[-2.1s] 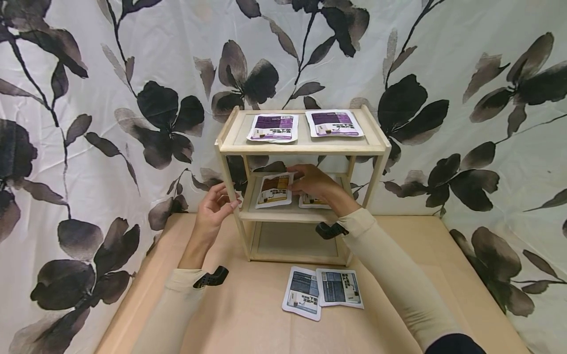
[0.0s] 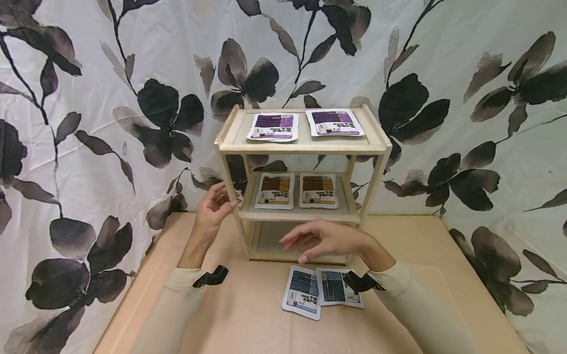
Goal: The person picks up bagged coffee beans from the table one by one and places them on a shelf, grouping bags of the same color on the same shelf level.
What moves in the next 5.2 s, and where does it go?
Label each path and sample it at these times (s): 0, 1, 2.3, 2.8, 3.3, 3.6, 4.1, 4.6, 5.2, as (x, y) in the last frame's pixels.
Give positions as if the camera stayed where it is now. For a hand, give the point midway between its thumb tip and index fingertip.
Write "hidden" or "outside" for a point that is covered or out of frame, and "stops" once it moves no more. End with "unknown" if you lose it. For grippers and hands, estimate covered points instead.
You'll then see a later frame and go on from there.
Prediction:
white and blue coffee bag: (339, 287) (339, 287) (343, 303) (329, 287) (320, 267) (316, 259) (312, 247) (310, 240) (311, 237)
right hand: (297, 253) (325, 268) (335, 291) (332, 276) (327, 258) (325, 249) (322, 240) (321, 233) (325, 229)

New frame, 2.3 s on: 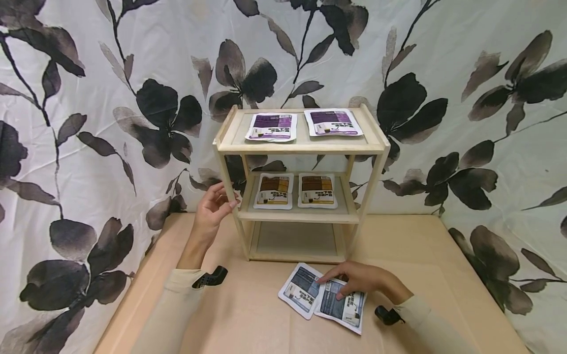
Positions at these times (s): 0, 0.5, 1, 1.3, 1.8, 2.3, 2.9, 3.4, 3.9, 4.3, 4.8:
white and blue coffee bag: (342, 303) (328, 287) (319, 267) (315, 259) (311, 247) (309, 240) stops
right hand: (334, 290) (332, 276) (327, 258) (324, 249) (321, 239) (321, 233) (324, 229) (323, 230) (324, 233) (321, 236) (316, 251)

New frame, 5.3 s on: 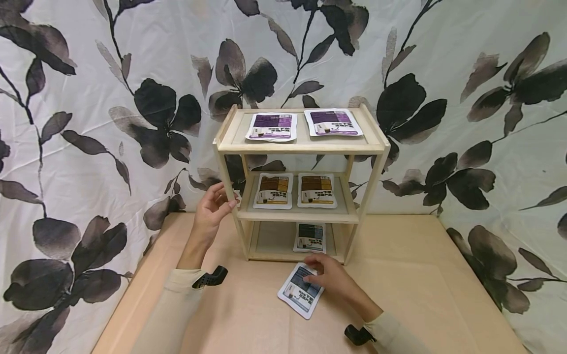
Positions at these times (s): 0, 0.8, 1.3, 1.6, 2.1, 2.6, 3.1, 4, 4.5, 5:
white and blue coffee bag: (302, 290) (301, 292) (298, 291) (298, 290) (297, 289) (294, 286) (291, 278) (288, 260) (285, 250) (283, 245)
right hand: (310, 271) (309, 281) (306, 281) (306, 280) (304, 275) (303, 274) (301, 267) (300, 251) (298, 242) (295, 235)

